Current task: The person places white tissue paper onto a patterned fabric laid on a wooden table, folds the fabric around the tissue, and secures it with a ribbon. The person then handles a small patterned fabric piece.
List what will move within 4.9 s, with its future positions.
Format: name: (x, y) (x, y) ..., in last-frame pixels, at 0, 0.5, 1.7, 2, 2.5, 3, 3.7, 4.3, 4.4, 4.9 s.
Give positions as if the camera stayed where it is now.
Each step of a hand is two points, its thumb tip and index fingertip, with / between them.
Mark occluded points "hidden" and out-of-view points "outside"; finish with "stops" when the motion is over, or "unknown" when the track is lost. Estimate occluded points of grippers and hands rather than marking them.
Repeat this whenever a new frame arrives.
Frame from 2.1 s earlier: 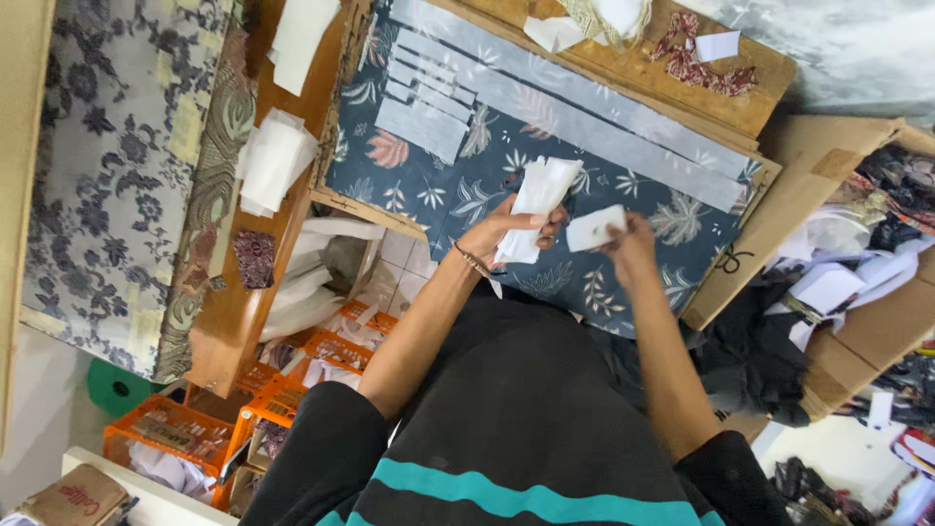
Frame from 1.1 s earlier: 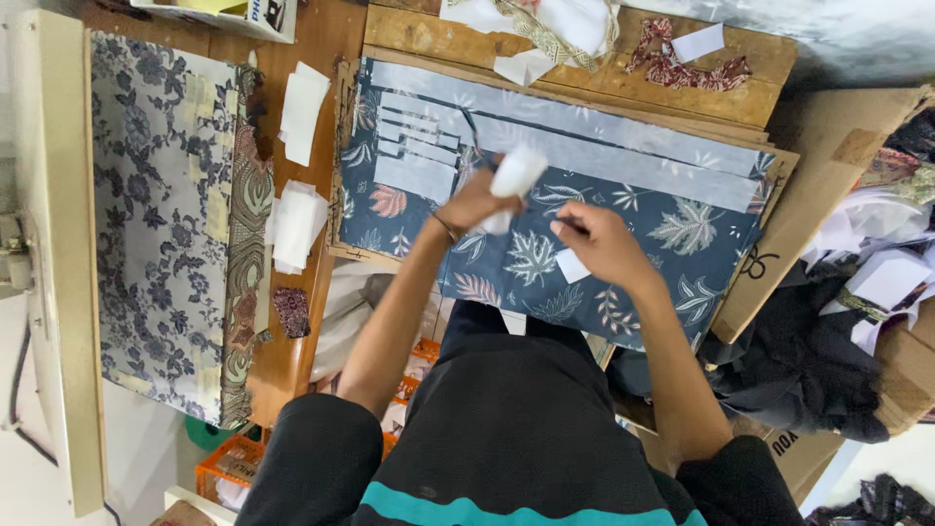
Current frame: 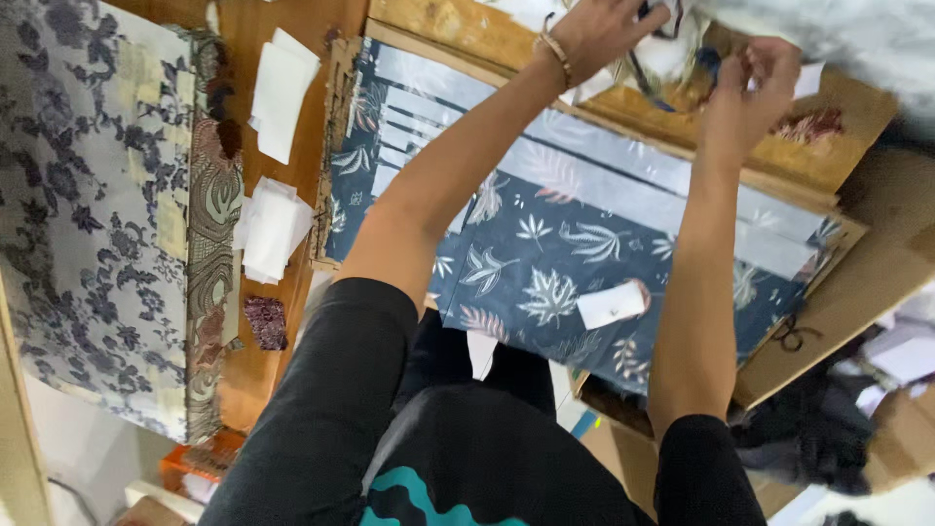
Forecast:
small white label card: (611, 304) (611, 305) (637, 277) stops
dark blue fabric ribbon: (669, 85) hidden hidden hidden (620, 117) stops
maroon patterned fabric pieces: (266, 321) (266, 321) (265, 319) (273, 301) (270, 343) (403, 512) outside outside outside outside
right hand: (729, 69)/(749, 57) (613, 309)/(653, 298) (483, 307)/(482, 285) (380, 340)/(374, 318) (284, 390)/(286, 368) outside outside outside outside outside

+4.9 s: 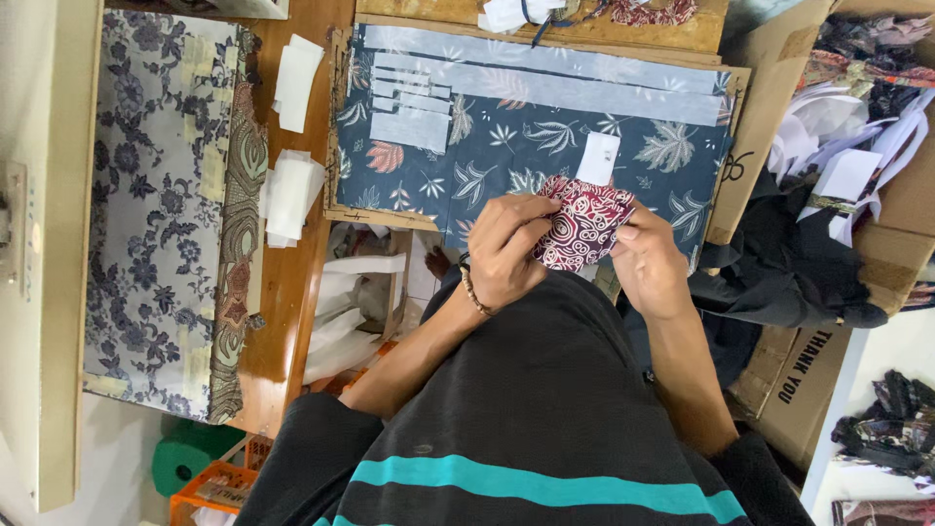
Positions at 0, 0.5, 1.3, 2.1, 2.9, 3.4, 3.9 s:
maroon patterned fabric pieces: (583, 224) (588, 226) (617, 236) (612, 247) stops
left hand: (539, 239)/(545, 220) (560, 241)/(567, 211) (596, 289)/(607, 221) (559, 241)/(578, 237) (513, 221)/(537, 220) (508, 221)/(534, 217) (513, 220)/(532, 208)
right hand: (627, 229)/(590, 203) (596, 238)/(590, 200) (608, 241)/(616, 222) (635, 246)/(622, 223) (678, 240)/(653, 212) (678, 239)/(654, 207) (669, 240)/(644, 214)

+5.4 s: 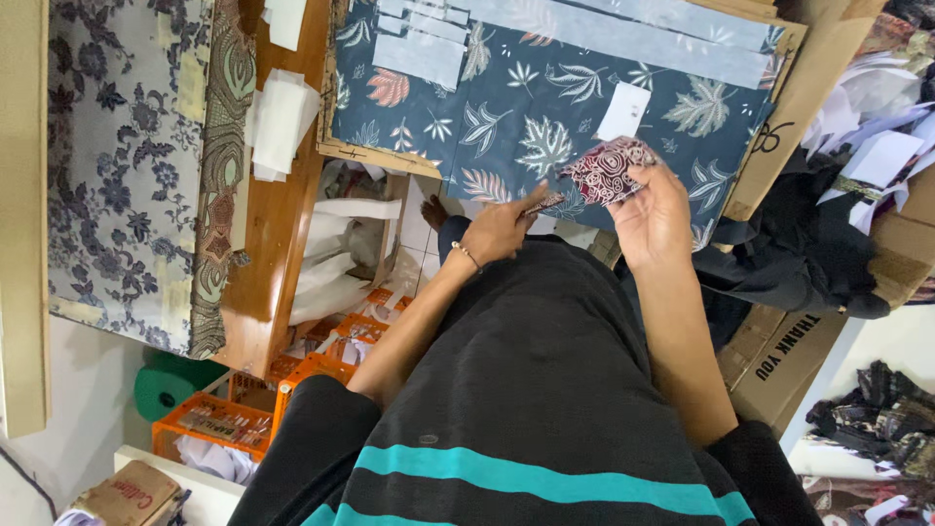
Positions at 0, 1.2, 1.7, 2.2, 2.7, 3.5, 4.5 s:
maroon patterned fabric pieces: (603, 172) (581, 167) (580, 154) (592, 144) (618, 175) (598, 129) (590, 134)
left hand: (533, 215)/(548, 179) (544, 171)/(571, 168) (552, 148)/(575, 143) (571, 146)/(572, 120) (599, 216)/(614, 132) (555, 139)/(593, 135) (547, 153)/(581, 160)
right hand: (637, 168)/(627, 147) (593, 192)/(584, 164) (607, 190)/(630, 156) (614, 174)/(648, 135) (660, 147)/(647, 136) (595, 186)/(623, 148) (594, 187)/(616, 158)

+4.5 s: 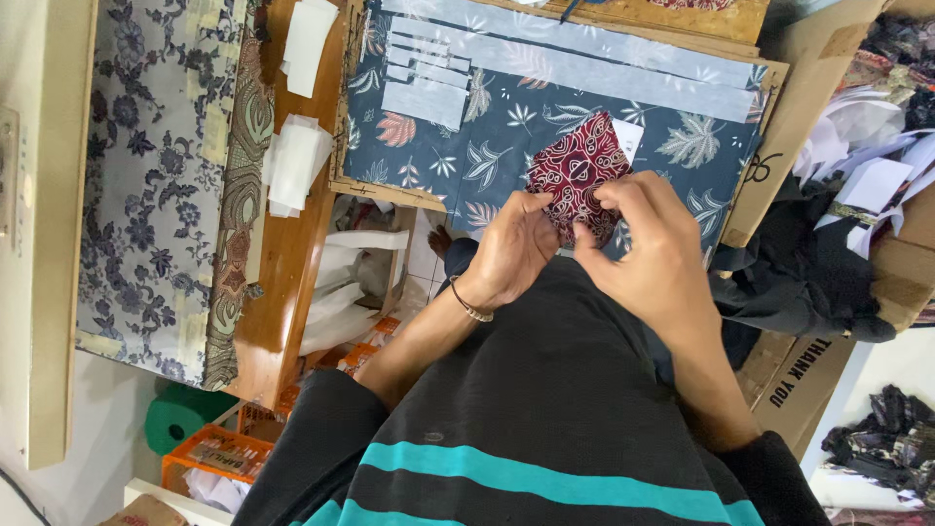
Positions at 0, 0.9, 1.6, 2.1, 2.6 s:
maroon patterned fabric pieces: (579, 175) (593, 191) (602, 172) (665, 193) (625, 246)
left hand: (541, 191)/(573, 197) (561, 200)/(583, 198) (574, 223)/(617, 186) (609, 236)/(600, 159) (610, 263)/(614, 192)
right hand: (583, 223)/(601, 198) (633, 209)/(633, 207) (570, 242)/(608, 179) (669, 230)/(670, 180) (648, 264)/(640, 200)

